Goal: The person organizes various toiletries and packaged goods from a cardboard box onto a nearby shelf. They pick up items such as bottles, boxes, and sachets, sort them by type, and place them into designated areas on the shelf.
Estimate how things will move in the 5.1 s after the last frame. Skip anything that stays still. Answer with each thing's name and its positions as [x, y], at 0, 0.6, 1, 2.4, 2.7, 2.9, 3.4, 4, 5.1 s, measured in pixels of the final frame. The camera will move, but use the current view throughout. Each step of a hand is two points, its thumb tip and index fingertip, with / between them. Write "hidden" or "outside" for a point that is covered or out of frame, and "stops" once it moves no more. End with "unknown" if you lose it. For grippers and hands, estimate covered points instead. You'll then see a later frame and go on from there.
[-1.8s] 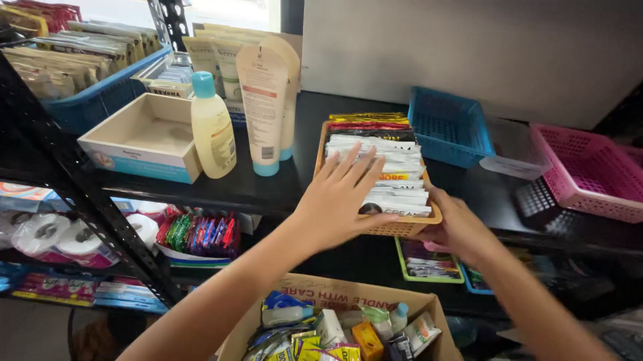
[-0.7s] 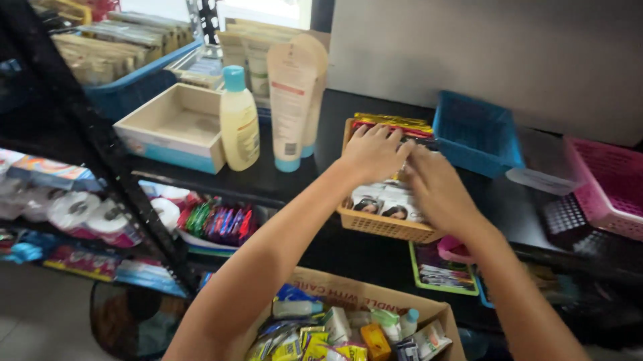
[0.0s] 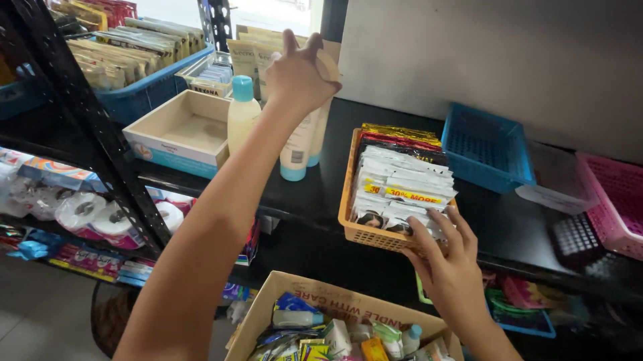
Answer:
orange basket of sachets: [399, 189] [393, 158] [370, 112] [350, 107] [348, 106] [348, 102] [375, 127] stops
cream lotion tube with pink stripe: [297, 135] [293, 152] [290, 156] hidden [98, 238] [110, 234] [181, 225] [361, 211] [302, 158]
cream Aveeno lotion tube: [320, 115] [318, 137] [314, 141] hidden [121, 287] [132, 281] [204, 270] [394, 205] [347, 121]
left hand: [336, 92]/[315, 34] [325, 100]/[308, 71] [330, 97]/[316, 70] unknown
right hand: [407, 252]/[412, 220] [390, 200]/[387, 167] [372, 160]/[366, 126] [387, 123]/[384, 122] [388, 121]/[383, 125] [389, 121]/[384, 117] [412, 132]/[421, 123] [370, 226]/[390, 169] [337, 158]/[358, 126]

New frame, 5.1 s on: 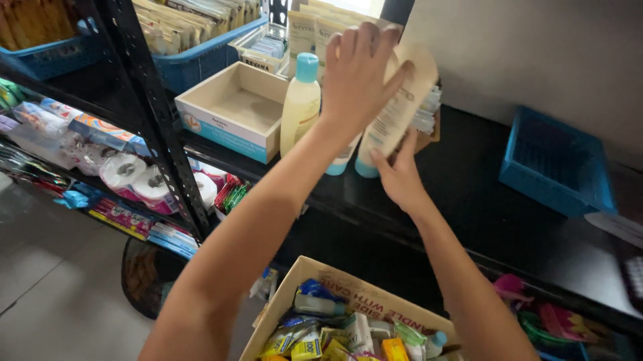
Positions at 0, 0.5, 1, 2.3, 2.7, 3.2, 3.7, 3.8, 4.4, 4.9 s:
cream lotion tube with pink stripe: [344, 145] [357, 117] [357, 117] hidden hidden hidden hidden hidden hidden hidden
empty blue plastic basket: [557, 163] [557, 163] [552, 230] [525, 250] stops
green and white pouch: [410, 338] [410, 338] [410, 338] [410, 338] [410, 338] [410, 338] [410, 338] [410, 338] [427, 339] [449, 330]
green and yellow shampoo sachet strip: hidden hidden [362, 344] [362, 344] [339, 314] [347, 358] outside outside outside outside
left hand: [407, 67]/[391, 34] [357, 175]/[365, 131] [322, 261]/[329, 238] [299, 338]/[313, 316] [318, 325]/[333, 299] outside outside/[357, 323] outside/[353, 327] outside/[360, 342] outside
right hand: [377, 150]/[402, 120] [443, 178]/[468, 141] [532, 301]/[532, 285] outside/[414, 333] outside outside outside outside [423, 356]/[436, 338] [457, 342]/[459, 323]

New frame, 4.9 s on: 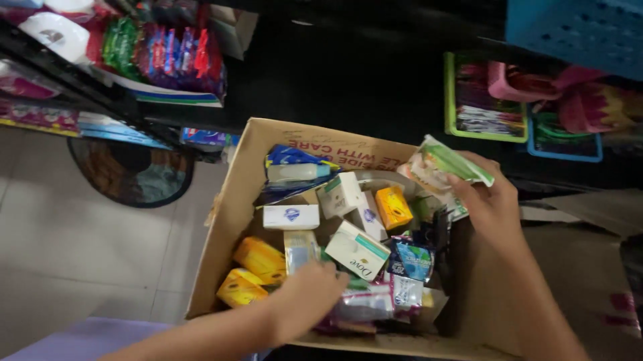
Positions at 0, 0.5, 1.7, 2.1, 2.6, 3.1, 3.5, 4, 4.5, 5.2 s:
pink and white shampoo sachet strip: [364, 304] [365, 316] [370, 320] [368, 325] [328, 243] [305, 201] [305, 201] [306, 223] [317, 221] [340, 233]
small pale bottle with blue cap: [297, 172] [297, 172] [313, 216] [280, 235] hidden hidden hidden hidden hidden hidden
green and white pouch: [442, 172] [326, 164] [390, 179] stops
dark blue and teal sachet strip: [411, 261] [411, 261] [411, 261] [411, 261] [411, 261] [411, 261] [415, 254] [507, 233] [483, 264] [402, 276]
green and yellow shampoo sachet strip: [354, 281] [359, 291] hidden hidden hidden [308, 166] stops
left hand: [325, 293]/[334, 281] [334, 315]/[336, 298] [342, 321]/[332, 308] [340, 316]/[333, 307] [292, 218]/[296, 216] [352, 289]/[377, 256] [321, 275]/[340, 257] [302, 242]/[302, 204] [318, 212]/[310, 199] [338, 214]/[337, 202]
right hand: [450, 180]/[454, 158] [353, 174]/[337, 153] [334, 233]/[334, 205] [304, 250]/[299, 227] [432, 230]/[430, 205] [424, 283]/[421, 231] [418, 280]/[419, 230] [493, 235]/[478, 229] [494, 233]/[470, 232] [396, 254]/[404, 216]

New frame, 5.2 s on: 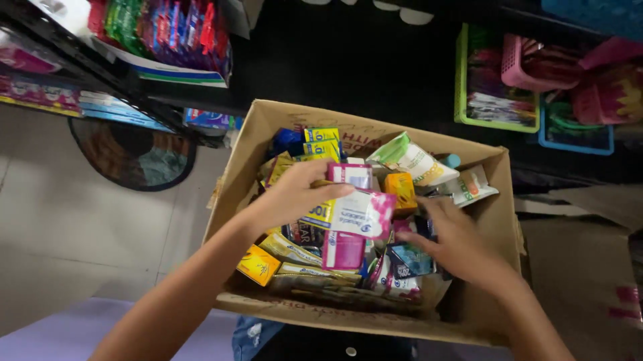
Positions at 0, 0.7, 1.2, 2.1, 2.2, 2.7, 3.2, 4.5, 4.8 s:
pink and white shampoo sachet strip: [352, 214] [444, 158] [428, 167] [389, 179] [387, 181] [414, 162] [348, 171] [247, 104] [249, 106]
green and yellow shampoo sachet strip: [321, 144] [321, 144] [321, 182] [359, 252] [359, 252] [359, 252] [359, 252] [349, 184] [305, 180]
blue and yellow shampoo sachet strip: [288, 140] [286, 146] [269, 151] stops
left hand: [351, 194]/[350, 183] [297, 152]/[288, 132] [299, 179]/[286, 160] [345, 180]/[354, 167] [354, 183]/[361, 171] [340, 174]/[338, 156] [344, 165]/[340, 144] [246, 110]/[226, 89] [248, 113]/[232, 92]
right hand: [406, 238]/[416, 201] [467, 161]/[464, 154] [456, 165]/[448, 157] [417, 183]/[408, 170] [401, 186]/[398, 171] [456, 160]/[450, 155] [379, 196]/[386, 170] [349, 167]/[355, 158] [306, 208]/[317, 161]

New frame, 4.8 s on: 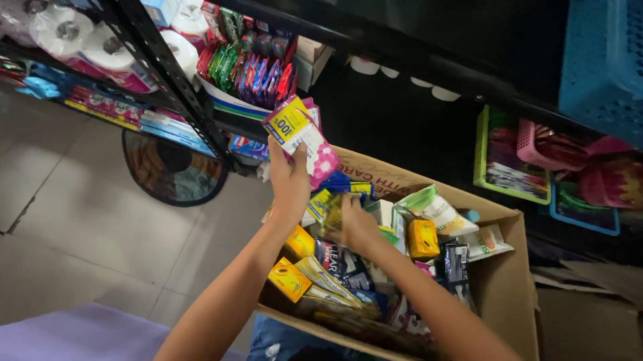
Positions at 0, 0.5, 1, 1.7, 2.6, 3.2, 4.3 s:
pink and white shampoo sachet strip: [301, 140] [305, 139] [303, 140] [301, 140] [307, 141] [309, 143] [314, 143]
small pale bottle with blue cap: hidden [327, 226] [327, 226] [327, 226] [327, 226] [325, 223] outside
green and yellow shampoo sachet strip: [332, 211] [367, 295] [333, 248] stops
blue and yellow shampoo sachet strip: [345, 185] [345, 185] [333, 193] [323, 201] [371, 301] stops
left hand: [302, 146]/[291, 127] [307, 144]/[295, 125] [303, 146]/[293, 129] [302, 146]/[291, 130] [308, 147]/[298, 129] [310, 148]/[301, 131] [314, 148]/[305, 133]
right hand: [328, 236]/[343, 195] [380, 318]/[369, 292] [349, 196]/[340, 172] [351, 213]/[334, 198] [389, 290]/[384, 273] [340, 244]/[333, 212] outside

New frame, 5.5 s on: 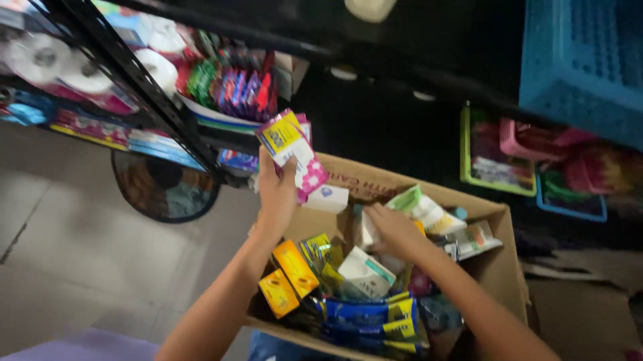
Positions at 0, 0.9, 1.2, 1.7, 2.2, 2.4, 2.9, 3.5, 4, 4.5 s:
pink and white shampoo sachet strip: [292, 153] [286, 155] [287, 152] [286, 152] [286, 152] [286, 149] [290, 152] [293, 154] [273, 150] [268, 150]
blue and yellow shampoo sachet strip: [368, 316] [368, 316] [368, 316] [368, 316] [368, 316] [368, 316] [372, 257] [370, 257] [348, 278] [348, 278]
white Dove soap box: [366, 229] [317, 208] [320, 214] [313, 209] stops
orange soap box: [295, 268] [295, 268] [295, 268] [289, 263] [299, 229] [314, 225] stops
orange soap box: [278, 294] [278, 294] [278, 294] [278, 294] [278, 294] [278, 294] [278, 294] [278, 294] [311, 261] [323, 184]
left hand: [293, 158]/[282, 141] [285, 158]/[273, 143] [287, 158]/[276, 142] [285, 158]/[273, 142] [286, 158]/[275, 143] [288, 158]/[276, 142] [292, 159]/[282, 146] [292, 159]/[282, 146] [275, 155]/[258, 139] [272, 155]/[250, 137]
right hand: [372, 251]/[365, 209] [317, 206]/[343, 196] [331, 217]/[333, 223] [287, 275]/[303, 253] [314, 240]/[305, 216] [303, 268]/[301, 249] [319, 281]/[328, 260] [322, 276]/[309, 256] [324, 257]/[327, 229] [337, 197]/[343, 172]

